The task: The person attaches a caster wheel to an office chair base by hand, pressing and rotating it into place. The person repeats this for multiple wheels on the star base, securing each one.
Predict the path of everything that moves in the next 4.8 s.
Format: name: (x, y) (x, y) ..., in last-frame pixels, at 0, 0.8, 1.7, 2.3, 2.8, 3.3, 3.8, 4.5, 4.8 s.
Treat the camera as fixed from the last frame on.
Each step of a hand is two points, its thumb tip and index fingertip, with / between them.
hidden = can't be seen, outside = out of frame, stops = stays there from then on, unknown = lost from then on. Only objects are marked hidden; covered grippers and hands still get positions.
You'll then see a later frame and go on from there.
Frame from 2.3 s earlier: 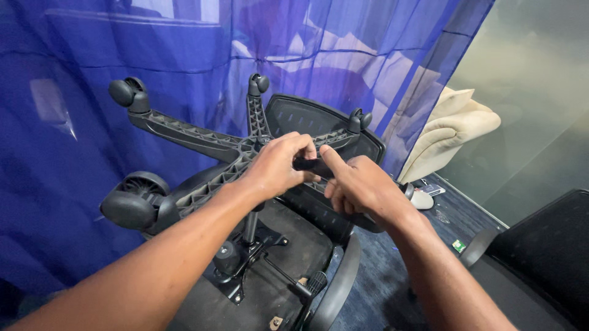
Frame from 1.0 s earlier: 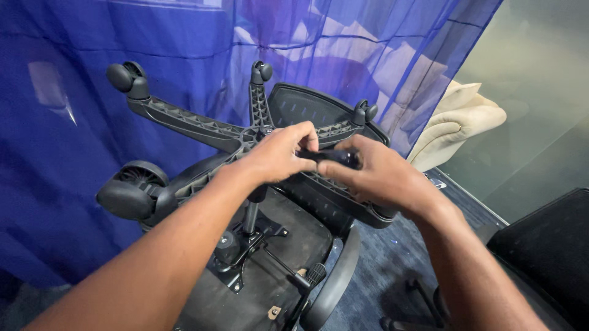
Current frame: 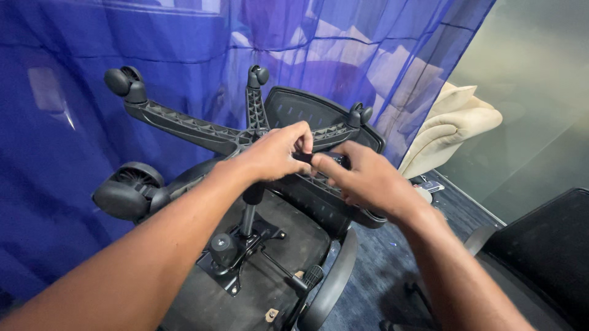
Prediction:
left hand: (312, 173)/(305, 150) (312, 176)/(307, 154) (312, 166)/(305, 147) (309, 169)/(307, 153) (298, 173)/(295, 154) (302, 166)/(300, 146) (301, 167)/(305, 152) (295, 169)/(299, 154) (300, 168)/(299, 148)
right hand: (321, 161)/(329, 167) (324, 153)/(329, 194) (323, 166)/(335, 155) (317, 167)/(331, 153) (319, 148)/(311, 180) (333, 129)/(303, 168) (328, 143)/(312, 174) (324, 149)/(295, 176) (306, 174)/(322, 158)

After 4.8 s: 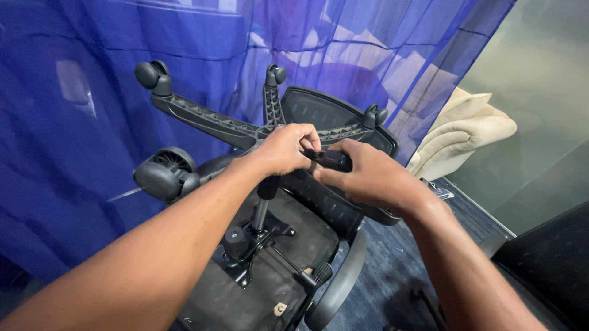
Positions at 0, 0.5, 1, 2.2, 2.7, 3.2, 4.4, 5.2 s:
black-handled screwdriver: (328, 159) (325, 156) (328, 164) (318, 171) (321, 169) (319, 168) (325, 163) (322, 160)
left hand: (314, 169)/(314, 150) (312, 165)/(320, 154) (312, 167)/(321, 156) (300, 169)/(309, 157) (307, 171)/(314, 155) (307, 171)/(317, 155) (313, 171)/(314, 150) (315, 172)/(316, 152)
right hand: (322, 174)/(336, 159) (340, 139)/(336, 173) (339, 142)/(317, 177) (330, 167)/(313, 179) (335, 153)/(311, 179) (329, 160)/(317, 180) (337, 146)/(338, 180) (334, 157)/(347, 182)

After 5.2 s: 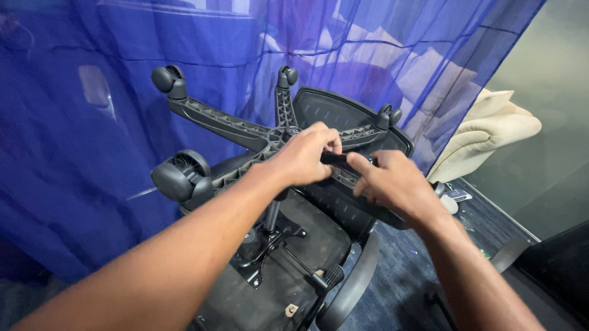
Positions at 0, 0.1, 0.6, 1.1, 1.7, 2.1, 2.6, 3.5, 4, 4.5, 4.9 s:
black-handled screwdriver: (340, 160) (342, 163) (345, 165) (344, 166) (342, 158) (342, 158) (342, 152) (339, 163) (353, 159) (343, 158) (345, 165)
right hand: (352, 157)/(365, 183) (353, 149)/(351, 185) (360, 151)/(351, 187) (358, 149)/(343, 189) (361, 135)/(344, 176) (353, 144)/(355, 177) (354, 153)/(367, 172) (351, 149)/(356, 188) (372, 139)/(348, 169) (362, 148)/(357, 180) (349, 174)/(364, 167)

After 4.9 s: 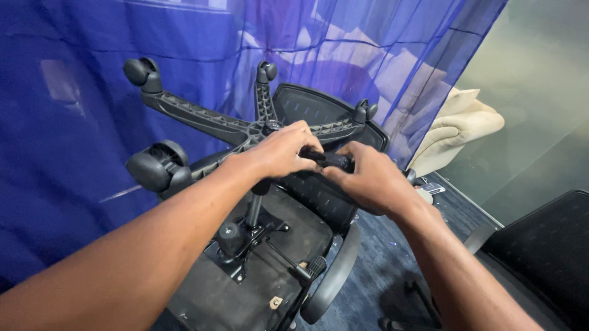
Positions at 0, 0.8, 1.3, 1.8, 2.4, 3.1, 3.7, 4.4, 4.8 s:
black-handled screwdriver: (327, 159) (316, 156) (321, 148) (325, 157) (329, 151) (325, 139) (323, 141) (322, 148) (345, 127)
left hand: (315, 170)/(319, 153) (313, 165)/(309, 147) (320, 162)/(320, 139) (311, 170)/(317, 157) (310, 164)/(315, 145) (318, 157)/(319, 140) (322, 161)/(321, 138) (315, 160)/(313, 139) (338, 144)/(332, 125)
right hand: (330, 168)/(344, 161) (326, 140)/(315, 160) (331, 143)/(340, 170) (326, 167)/(336, 158) (326, 160)/(341, 147) (335, 133)/(347, 138) (331, 137)/(351, 154) (327, 133)/(334, 159) (352, 128)/(359, 139)

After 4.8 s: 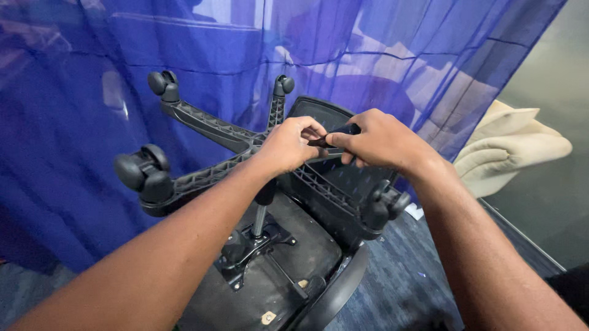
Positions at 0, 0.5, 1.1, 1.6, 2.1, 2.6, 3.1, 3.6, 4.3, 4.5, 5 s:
black-handled screwdriver: (331, 138) (349, 136) (354, 123) (348, 123) (352, 128) (345, 128) (339, 116) (336, 101) (326, 100) stops
left hand: (327, 155)/(323, 135) (338, 151)/(331, 139) (339, 143)/(325, 130) (332, 138)/(330, 122) (342, 148)/(333, 135) (334, 146)/(317, 138) (331, 127)/(316, 116) (340, 120)/(314, 109) (323, 115)/(309, 108) (323, 113)/(309, 104) (320, 113)/(314, 102)
right hand: (332, 139)/(343, 151) (357, 143)/(359, 148) (360, 125)/(358, 124) (357, 130)/(351, 116) (366, 131)/(355, 123) (366, 133)/(358, 127) (352, 98)/(349, 124) (352, 99)/(342, 99) (338, 78)/(342, 105) (350, 96)/(332, 92) (338, 91)/(333, 103)

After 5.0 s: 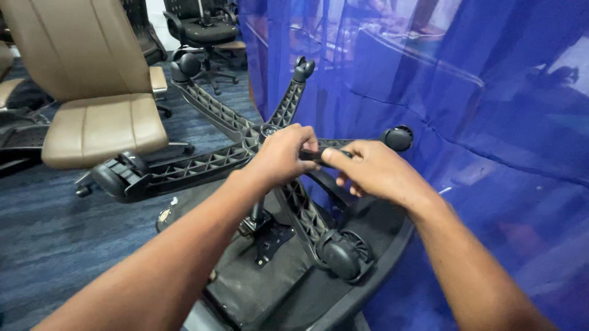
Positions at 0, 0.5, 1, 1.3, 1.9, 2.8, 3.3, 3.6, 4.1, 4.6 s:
black-handled screwdriver: (320, 156) (320, 171) (326, 165) (328, 159) (324, 150) (331, 163) (336, 161) (333, 163) (327, 158) (326, 159)
right hand: (328, 156)/(331, 173) (332, 167)/(334, 185) (339, 151)/(324, 183) (331, 168)/(337, 173) (336, 151)/(341, 179) (336, 173)/(335, 169) (339, 170)/(339, 174) (347, 150)/(338, 184) (346, 147)/(337, 164) (330, 163)/(337, 180)

